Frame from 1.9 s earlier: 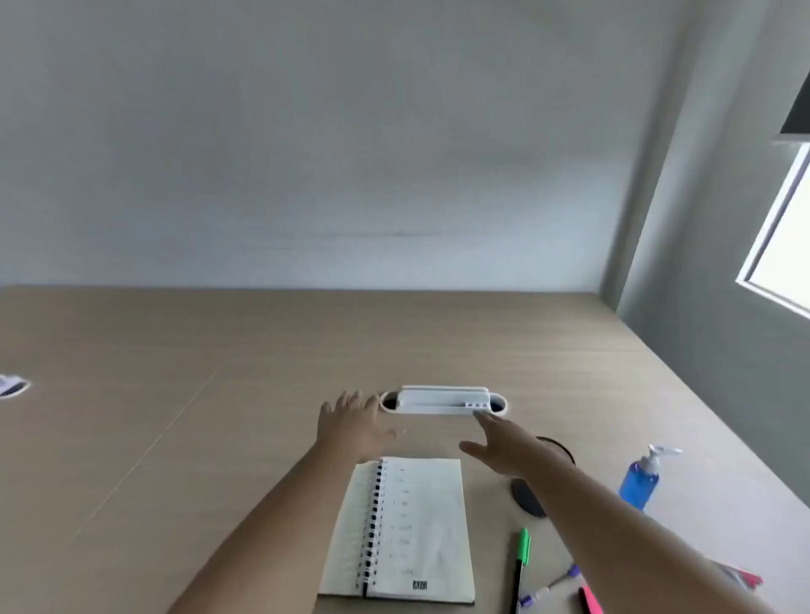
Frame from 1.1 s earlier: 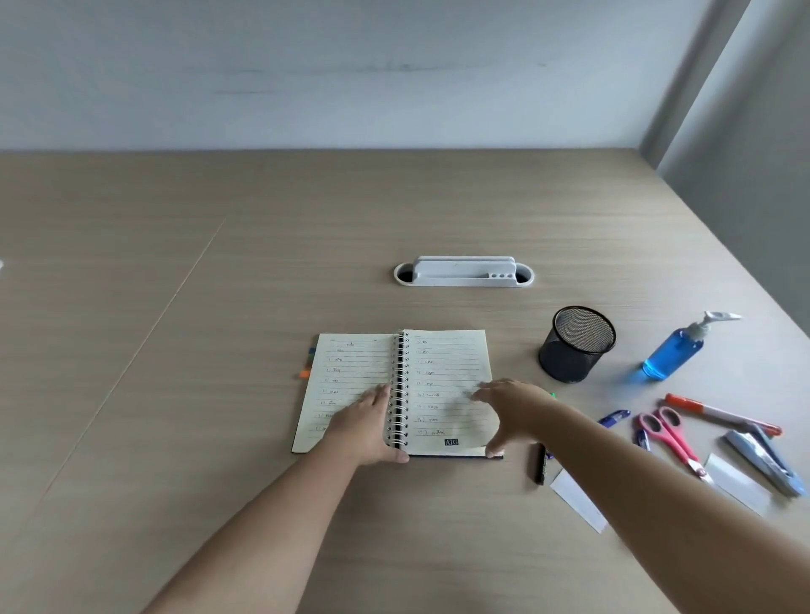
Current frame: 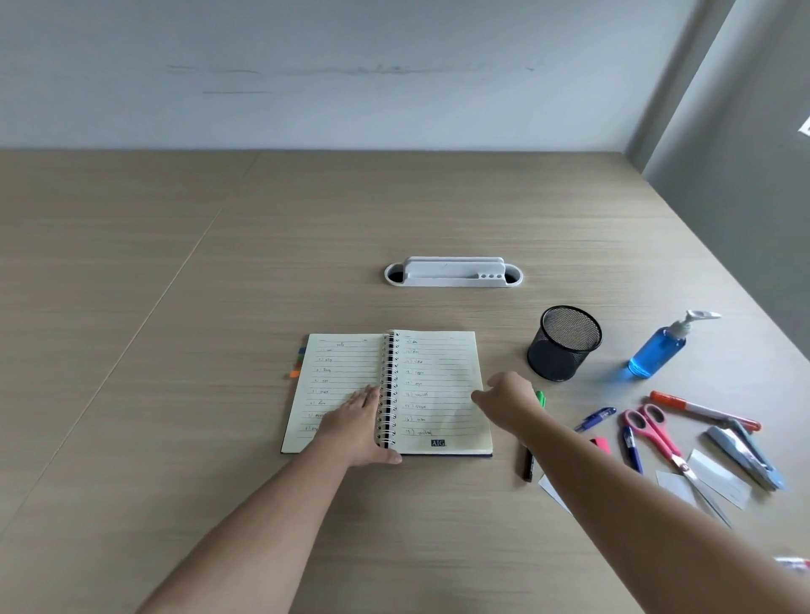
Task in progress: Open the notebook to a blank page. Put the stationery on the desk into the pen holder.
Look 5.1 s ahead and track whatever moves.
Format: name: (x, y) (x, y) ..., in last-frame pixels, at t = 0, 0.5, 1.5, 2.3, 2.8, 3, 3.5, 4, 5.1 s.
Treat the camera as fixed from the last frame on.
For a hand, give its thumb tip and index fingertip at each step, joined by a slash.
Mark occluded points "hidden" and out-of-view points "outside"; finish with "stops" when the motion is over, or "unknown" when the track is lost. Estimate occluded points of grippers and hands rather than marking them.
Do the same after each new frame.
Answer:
spiral notebook: (389, 392) (389, 392) (391, 390) (389, 391) (391, 393) (391, 394) (387, 393) (404, 354) (410, 327)
pink highlighter: (601, 447) (601, 447) (601, 447) (601, 447) (601, 447) (601, 447) (601, 447) (601, 447) (617, 495)
left hand: (404, 456)/(375, 375) (400, 456)/(377, 377) (404, 459)/(378, 383) (311, 400)/(299, 388) (366, 418)/(361, 335) (372, 449)/(378, 355) (363, 447)/(353, 376) (372, 401)/(360, 353) (539, 419)/(519, 408)
right hand: (481, 394)/(495, 400) (463, 374)/(465, 338) (470, 352)/(465, 362) (451, 426)/(452, 377) (456, 426)/(457, 374) (456, 422)/(457, 372) (434, 444)/(432, 401) (461, 397)/(459, 362) (603, 433)/(589, 426)

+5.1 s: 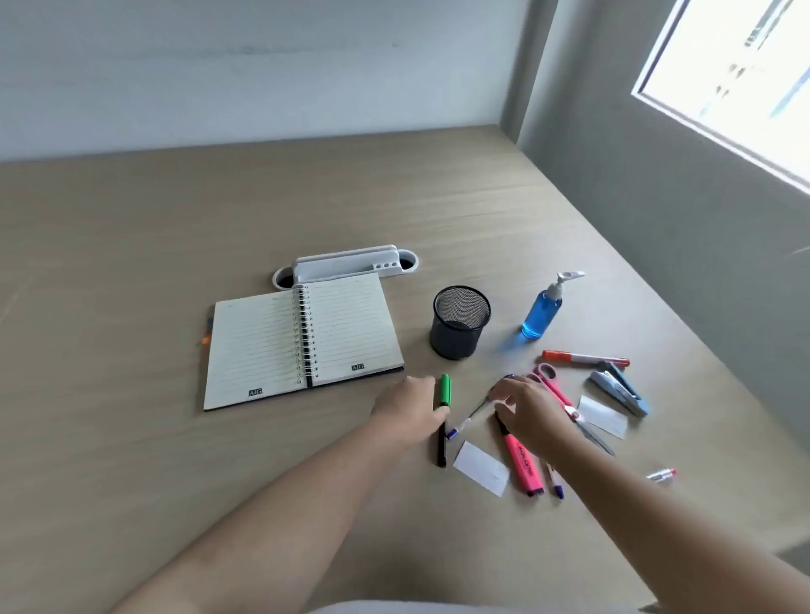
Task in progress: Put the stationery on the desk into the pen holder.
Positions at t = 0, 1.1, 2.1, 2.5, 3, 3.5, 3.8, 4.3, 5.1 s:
green-capped black pen: (443, 420) (458, 272) (454, 303) stops
pink highlighter: (521, 458) (499, 276) (465, 316) stops
blue ballpoint pen: (473, 415) (473, 415) (473, 415) (487, 399) (462, 271) (447, 300) (468, 298) stops
blue ballpoint pen: (553, 476) (553, 476) (553, 476) (553, 443) (515, 266) (473, 301) (468, 303) (459, 305) (459, 305)
red-capped whiteboard marker: (659, 476) (659, 476) (659, 476) (659, 476) (659, 476) (659, 476) (659, 476) (659, 476) (665, 415)
left hand: (445, 404)/(427, 397) (456, 266)/(451, 262) (489, 381)/(480, 377) (470, 410)/(464, 413) (465, 280)/(464, 289) (446, 297)/(434, 288) (461, 273)/(457, 259) (554, 388)/(555, 373) (527, 361)/(518, 363)
right hand: (503, 403)/(491, 399) (489, 273)/(501, 274) (534, 389)/(543, 396) (532, 425)/(557, 427) (504, 257)/(509, 266) (470, 303)/(474, 307) (510, 287)/(507, 294) (645, 463)/(630, 450) (648, 432)/(652, 426)

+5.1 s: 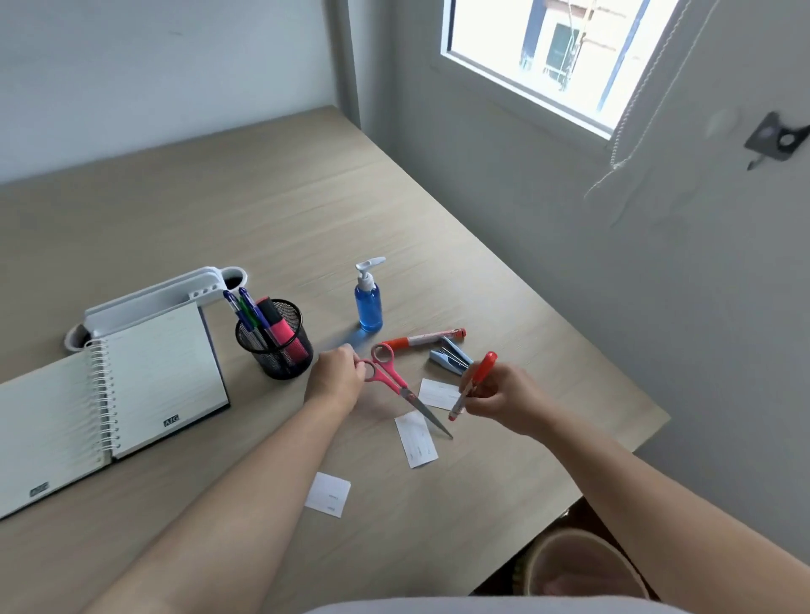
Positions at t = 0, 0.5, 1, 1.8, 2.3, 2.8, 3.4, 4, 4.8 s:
pink-handled scissors: (401, 389) (245, 292) (218, 302) (200, 263) stops
red-capped whiteboard marker: (472, 386) (335, 254) (285, 300) (233, 259) stops
orange and white marker: (424, 339) (424, 339) (424, 339) (424, 339) (427, 342) (406, 331) (217, 266) (246, 306) (195, 272)
light blue stapler: (451, 358) (451, 358) hidden hidden (454, 358) (452, 341) (272, 280) (290, 326) (234, 274)
left hand: (357, 361)/(353, 363) (203, 246)/(204, 245) (176, 263)/(175, 265) (242, 252)/(244, 238) (407, 346)/(397, 326) (395, 323)/(388, 323) (172, 223)/(173, 233) (215, 269)/(214, 282) (248, 339)/(241, 348)
right hand: (464, 406)/(466, 398) (336, 266)/(328, 270) (277, 304)/(284, 306) (315, 293)/(311, 295) (460, 363)/(469, 355) (458, 346)/(462, 334) (267, 274)/(270, 266) (286, 329)/(279, 318) (308, 312)/(311, 315)

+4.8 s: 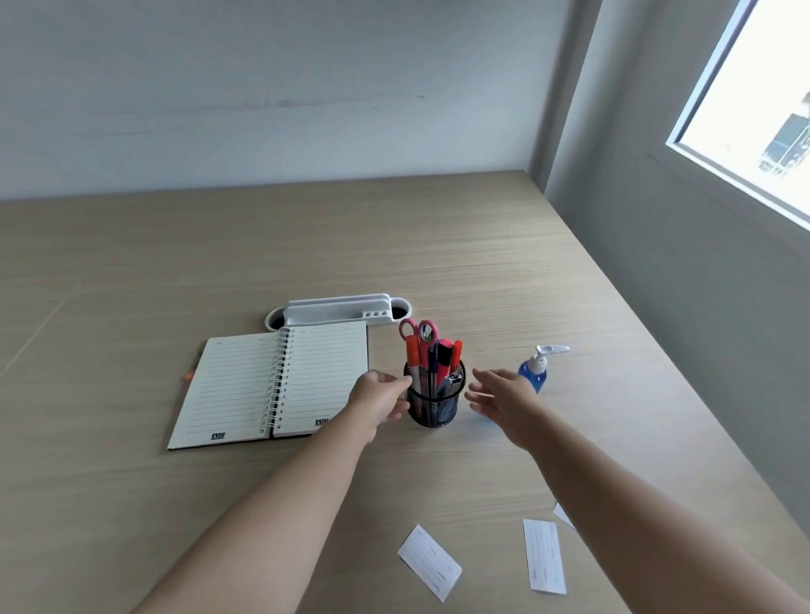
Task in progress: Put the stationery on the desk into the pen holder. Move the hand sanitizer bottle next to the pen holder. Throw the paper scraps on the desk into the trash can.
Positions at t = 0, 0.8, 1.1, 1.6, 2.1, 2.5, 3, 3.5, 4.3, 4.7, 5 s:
black mesh pen holder: (434, 394) (407, 341) (402, 327) stops
blue hand sanitizer pump bottle: (532, 376) (532, 376) (532, 376) (532, 376) (529, 383) (490, 334) (456, 322) stops
white paper scrap: (430, 562) (430, 562) (430, 562) (430, 562) (430, 562) (430, 562) (430, 562) (430, 562) (435, 554) (443, 545) (444, 558)
white paper scrap: (544, 556) (544, 556) (544, 556) (544, 556) (544, 556) (544, 556) (544, 556) (544, 556) (535, 543) (532, 520) (541, 515)
left hand: (410, 378)/(400, 383) (384, 329)/(384, 329) (381, 315)/(380, 314) (424, 382)/(419, 387) (548, 356)/(547, 342) (501, 301)/(502, 294) (463, 289)/(464, 283) (453, 371)/(448, 352) (425, 566)/(436, 528) (444, 545)/(448, 502) (439, 523)/(502, 553)
right hand: (472, 375)/(472, 377) (425, 328)/(429, 323) (421, 312)/(424, 309) (474, 416)/(472, 407) (532, 396)/(535, 373) (490, 342)/(495, 324) (454, 328)/(459, 312) (504, 392)/(503, 375) (542, 583)/(516, 500) (531, 552)/(532, 532) (538, 551)/(541, 532)

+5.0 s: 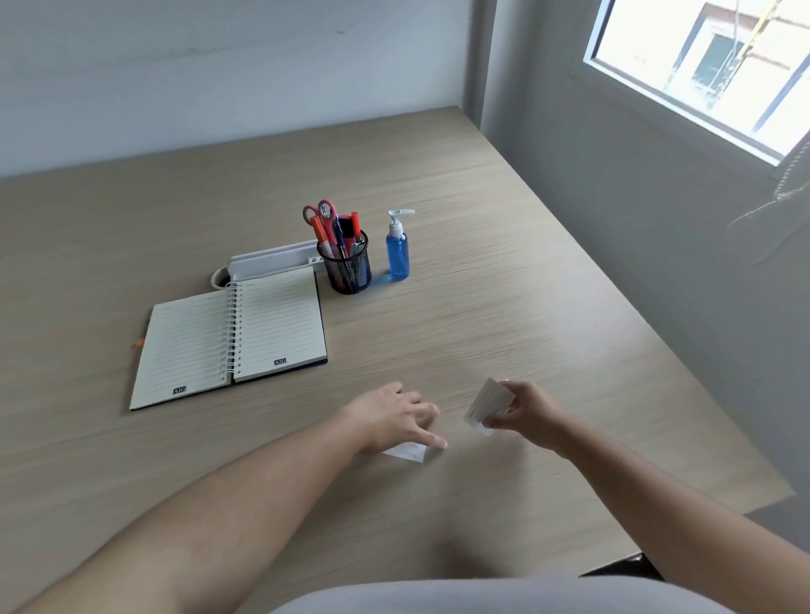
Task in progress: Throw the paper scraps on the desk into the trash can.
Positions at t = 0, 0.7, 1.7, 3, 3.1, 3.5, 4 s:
white paper scrap: (406, 451) (499, 450) (539, 459) (516, 449) (511, 443) (520, 383) (452, 371)
white paper scrap: (489, 404) (490, 391) (599, 408) (600, 409) (597, 409) (536, 411) (462, 396)
left hand: (397, 423)/(455, 436) (416, 429)/(422, 427) (538, 453)/(543, 437) (506, 441)/(536, 439) (512, 441)/(513, 435) (541, 395)/(541, 393) (467, 394)/(463, 378)
right hand: (484, 428)/(485, 412) (484, 406)/(481, 391) (598, 416)/(599, 406) (601, 416)/(600, 405) (598, 415)/(595, 405) (538, 415)/(556, 413) (553, 410)/(513, 366)

